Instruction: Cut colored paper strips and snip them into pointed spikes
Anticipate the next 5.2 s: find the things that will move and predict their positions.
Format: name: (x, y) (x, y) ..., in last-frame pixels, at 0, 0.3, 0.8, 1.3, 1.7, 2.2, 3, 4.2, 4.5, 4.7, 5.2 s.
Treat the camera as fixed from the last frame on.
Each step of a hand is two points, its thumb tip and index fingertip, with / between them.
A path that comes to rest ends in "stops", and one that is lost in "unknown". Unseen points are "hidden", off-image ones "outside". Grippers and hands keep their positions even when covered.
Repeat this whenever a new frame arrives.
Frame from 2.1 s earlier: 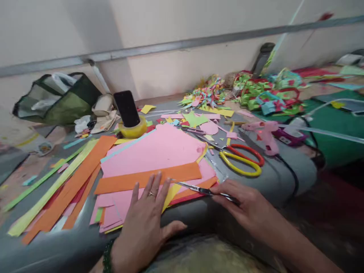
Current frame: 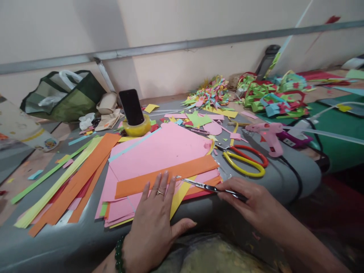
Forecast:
metal craft knife: (212, 188) (206, 190) (204, 186) (197, 191) (200, 186) (196, 187) (191, 189) (190, 189) (183, 193) (182, 193) (176, 194)
wide orange paper strip: (167, 175) (167, 175) (167, 175) (166, 175) (172, 169) (173, 169) hidden (183, 165) stops
left hand: (192, 218)/(176, 180) (192, 218)/(175, 181) (176, 222)/(164, 183) (177, 223)/(164, 182) (184, 210)/(171, 175) (179, 222)/(165, 178) unknown
right hand: (221, 193)/(217, 193) (215, 193)/(210, 196) (213, 190)/(209, 192) (210, 195)/(205, 197) (209, 188)/(205, 189) (206, 192)/(202, 192) (201, 191)/(196, 192) (201, 192)/(196, 192) (192, 195)/(189, 197) (191, 195)/(188, 197) (186, 196)/(182, 198)

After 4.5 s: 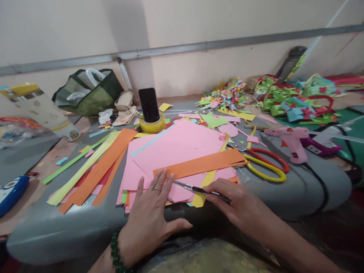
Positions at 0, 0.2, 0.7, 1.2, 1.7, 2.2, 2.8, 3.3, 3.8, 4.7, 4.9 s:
metal craft knife: (200, 190) (199, 190) (194, 191) (189, 191) (188, 191) (184, 194) (196, 143) (193, 142) stops
wide orange paper strip: (200, 165) (200, 164) (200, 165) (200, 165) (201, 165) (201, 167) (197, 169) (193, 174) (190, 176) (178, 171) (177, 173)
right hand: (209, 193)/(205, 195) (208, 194)/(204, 196) (203, 194)/(198, 196) (196, 194)/(194, 196) (194, 195)/(193, 198) (190, 198)/(189, 201) (206, 143)/(202, 142) (207, 183)/(205, 170) (204, 165)/(198, 151) (184, 175)/(184, 177) (178, 177)/(178, 180)

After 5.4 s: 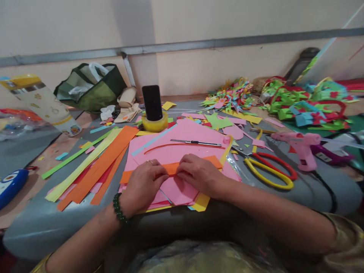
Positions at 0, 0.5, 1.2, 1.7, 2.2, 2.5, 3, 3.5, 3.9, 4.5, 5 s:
left hand: (167, 174)/(168, 179) (162, 173)/(159, 179) (170, 172)/(162, 178) (178, 172)/(170, 177) (179, 170)/(173, 176) (179, 170)/(173, 174) (179, 171)/(173, 173) (179, 172)/(172, 174) (179, 171)/(172, 173) (183, 177)/(197, 171) (193, 182)/(194, 179)
right hand: (178, 173)/(177, 174) (180, 170)/(182, 172) (182, 170)/(184, 172) (185, 169)/(188, 172) (187, 170)/(191, 173) (195, 169)/(198, 172) (205, 167)/(209, 171) (214, 165)/(217, 168) (217, 163)/(220, 167) (219, 164)/(221, 167) (217, 163)/(212, 164)

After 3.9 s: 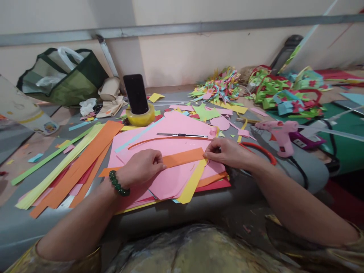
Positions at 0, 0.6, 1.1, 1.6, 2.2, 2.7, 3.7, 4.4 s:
left hand: (165, 165)/(159, 168) (170, 170)/(184, 163) (179, 175)/(181, 172) (172, 176)/(178, 170) (164, 165)/(162, 171) (160, 166)/(158, 172) stops
right hand: (204, 154)/(207, 158) (205, 155)/(208, 158) (203, 154)/(199, 156) (196, 170)/(186, 167) (187, 173)/(178, 170) (190, 174)/(175, 167) (189, 174)/(177, 170) (187, 176)/(174, 171)

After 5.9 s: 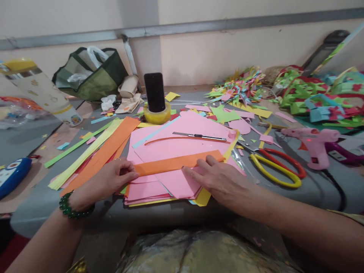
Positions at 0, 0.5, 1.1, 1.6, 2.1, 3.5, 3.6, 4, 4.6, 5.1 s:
left hand: (141, 172)/(132, 180) (137, 171)/(130, 177) (118, 166)/(119, 159) (193, 217)/(177, 170) (192, 215)/(177, 170) (150, 168)/(146, 173) (146, 167)/(143, 173) (143, 168)/(137, 177) (136, 169)/(134, 168) (124, 172)/(128, 155)

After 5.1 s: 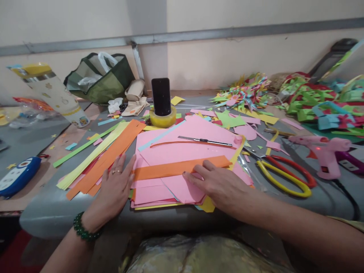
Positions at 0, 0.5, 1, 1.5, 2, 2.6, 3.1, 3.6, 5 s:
left hand: (130, 175)/(134, 158) (194, 226)/(178, 177) (167, 201)/(163, 175) (149, 175)/(143, 180) (138, 174)/(133, 182) (124, 177)/(132, 166) (196, 221)/(179, 174) (168, 212)/(164, 176) (145, 173)/(142, 176)
right hand: (208, 184)/(189, 179) (205, 185)/(189, 179) (205, 184)/(191, 180) (207, 184)/(188, 176) (208, 183)/(187, 176) (207, 184)/(189, 177) (204, 184)/(189, 179) (205, 185)/(190, 179) (199, 191)/(179, 177)

